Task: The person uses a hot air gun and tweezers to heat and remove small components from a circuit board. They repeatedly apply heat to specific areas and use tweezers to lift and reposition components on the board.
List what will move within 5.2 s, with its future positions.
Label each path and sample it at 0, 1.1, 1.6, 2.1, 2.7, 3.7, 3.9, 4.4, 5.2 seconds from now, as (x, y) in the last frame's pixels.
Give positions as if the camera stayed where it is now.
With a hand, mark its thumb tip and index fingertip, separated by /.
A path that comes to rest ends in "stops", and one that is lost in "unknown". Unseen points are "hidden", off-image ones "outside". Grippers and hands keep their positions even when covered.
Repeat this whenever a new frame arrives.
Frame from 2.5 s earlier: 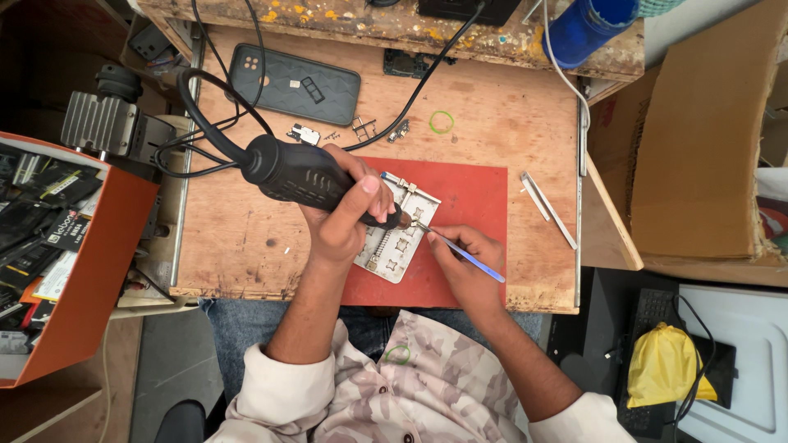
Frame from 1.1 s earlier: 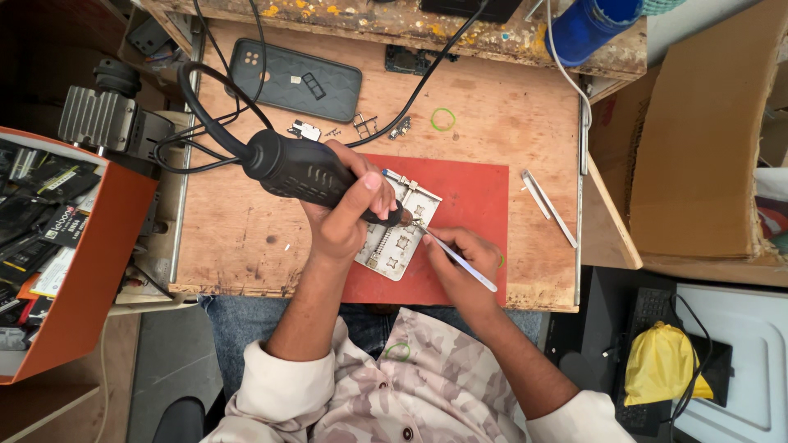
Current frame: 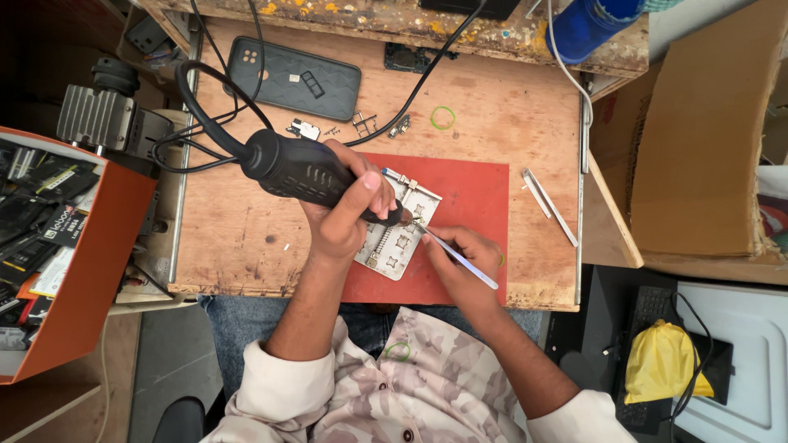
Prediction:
metal tweezers: (459, 256) (463, 249) (463, 250) (461, 248) (482, 234) (470, 243) (475, 235) stops
right hand: (428, 237)/(431, 230) (435, 231)/(435, 227) (434, 233)/(435, 229) (432, 231)/(433, 224) (445, 234)/(444, 227) (442, 239)/(440, 228) (447, 231)/(444, 223) stops

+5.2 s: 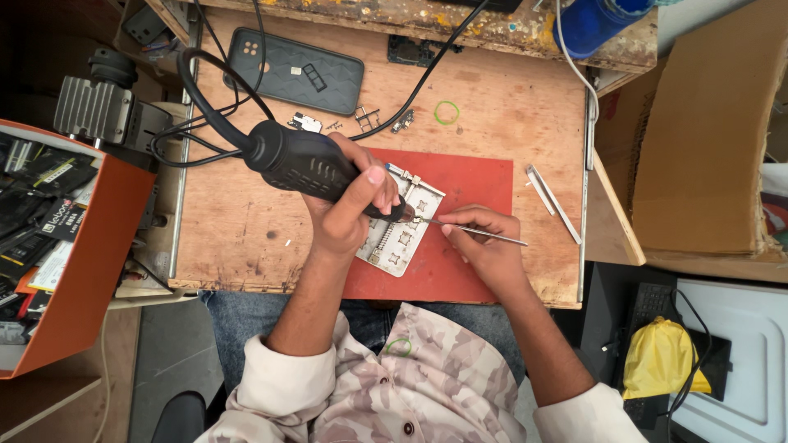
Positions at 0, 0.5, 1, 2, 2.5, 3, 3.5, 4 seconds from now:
metal tweezers: (475, 231) (472, 235) (474, 236) (468, 247) (450, 262) (440, 271) stops
right hand: (446, 229)/(441, 220) (444, 236)/(439, 227) (444, 236)/(440, 225) (438, 238)/(437, 228) (438, 248)/(444, 237) (431, 258)/(438, 250) stops

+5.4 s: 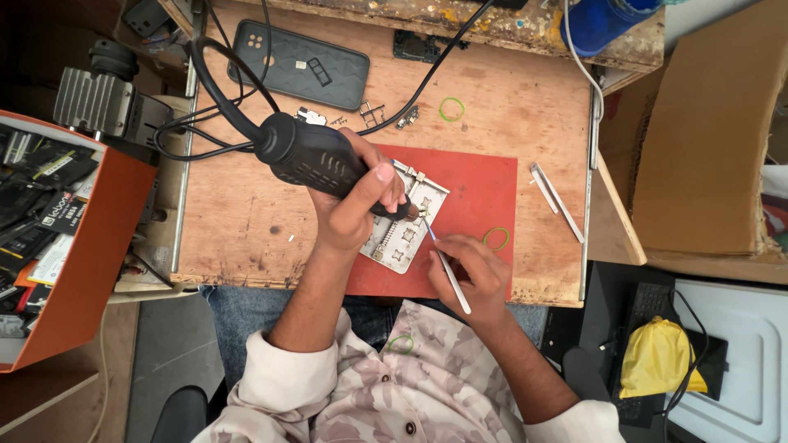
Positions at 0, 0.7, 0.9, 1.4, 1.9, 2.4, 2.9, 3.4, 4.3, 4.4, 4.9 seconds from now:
black hot air gun: (321, 160) (319, 159) (317, 160) (300, 162) (293, 159) (321, 160) stops
metal tweezers: (447, 265) (449, 254) (452, 250) (463, 243) (477, 223) (480, 237) (479, 237) (479, 237) (464, 260) (466, 259) (455, 272)
left hand: (383, 168)/(374, 167) (382, 168)/(371, 166) (381, 168)/(369, 166) (366, 165)/(355, 166) (359, 164)/(349, 163) (384, 168)/(373, 168) stops
right hand: (436, 252)/(442, 244) (436, 245)/(439, 232) (437, 241)/(439, 226) (443, 233)/(441, 222) (457, 218)/(452, 212) (461, 235)/(457, 225) (460, 237)/(457, 227) (459, 238)/(456, 228) (444, 252)/(446, 243) (446, 250)/(449, 239) (442, 260)/(445, 246)

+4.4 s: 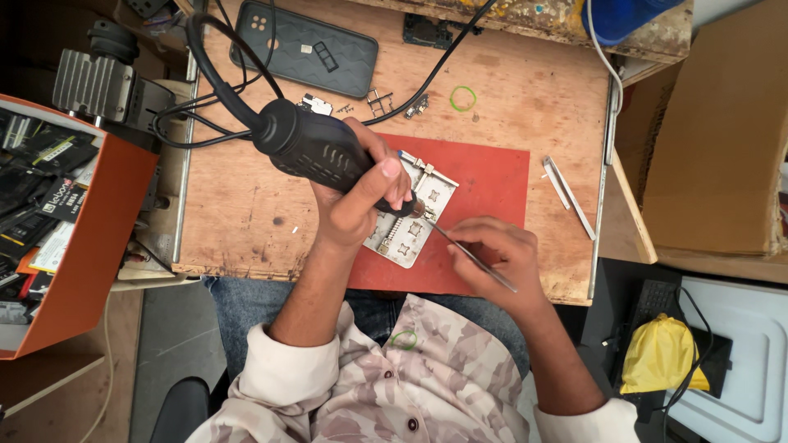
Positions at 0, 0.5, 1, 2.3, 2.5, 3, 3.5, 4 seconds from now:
black hot air gun: (323, 150) (324, 152) (315, 150) (125, 122) (121, 122) (271, 134) (308, 151) (310, 163)
metal tweezers: (472, 256) (460, 269) (458, 265) (470, 226) (468, 225) (472, 225) (467, 221) (461, 224)
left hand: (391, 163)/(378, 160) (391, 165)/(379, 161) (385, 163)/(374, 159) (156, 116)/(140, 102) (118, 110)/(86, 108) (299, 108)/(276, 111) (353, 124)/(327, 122) (340, 141)/(334, 128)
right hand: (452, 246)/(455, 235) (447, 256)/(451, 242) (447, 252)/(450, 239) (453, 220)/(455, 203) (453, 220)/(453, 203) (454, 220)/(455, 203) (449, 217)/(449, 201) (443, 216)/(445, 205)

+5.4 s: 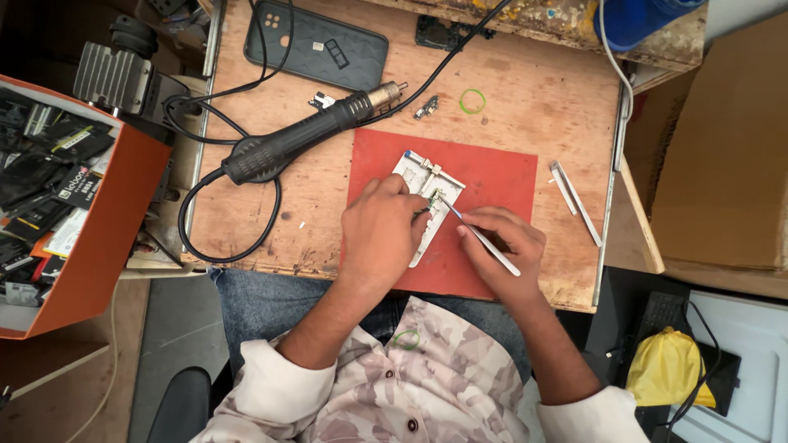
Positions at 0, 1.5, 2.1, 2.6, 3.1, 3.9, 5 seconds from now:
black hot air gun: (303, 134) (303, 134) (303, 134) (303, 134) (303, 134) (295, 162) (325, 224)
metal tweezers: (480, 237) (484, 241) (482, 237) (477, 254) (466, 262) (458, 265) (440, 269)
left hand: (427, 218)/(425, 203) (427, 213)/(419, 199) (427, 213)/(417, 187) (379, 164)/(366, 189) (306, 121)/(322, 139) (325, 152)/(307, 137) (384, 225)/(366, 197)
right hand: (464, 227)/(468, 217) (466, 232)/(469, 220) (465, 230)/(467, 220) (460, 242)/(466, 233) (449, 252)/(454, 240) (444, 253)/(450, 241) (433, 255)/(437, 245)

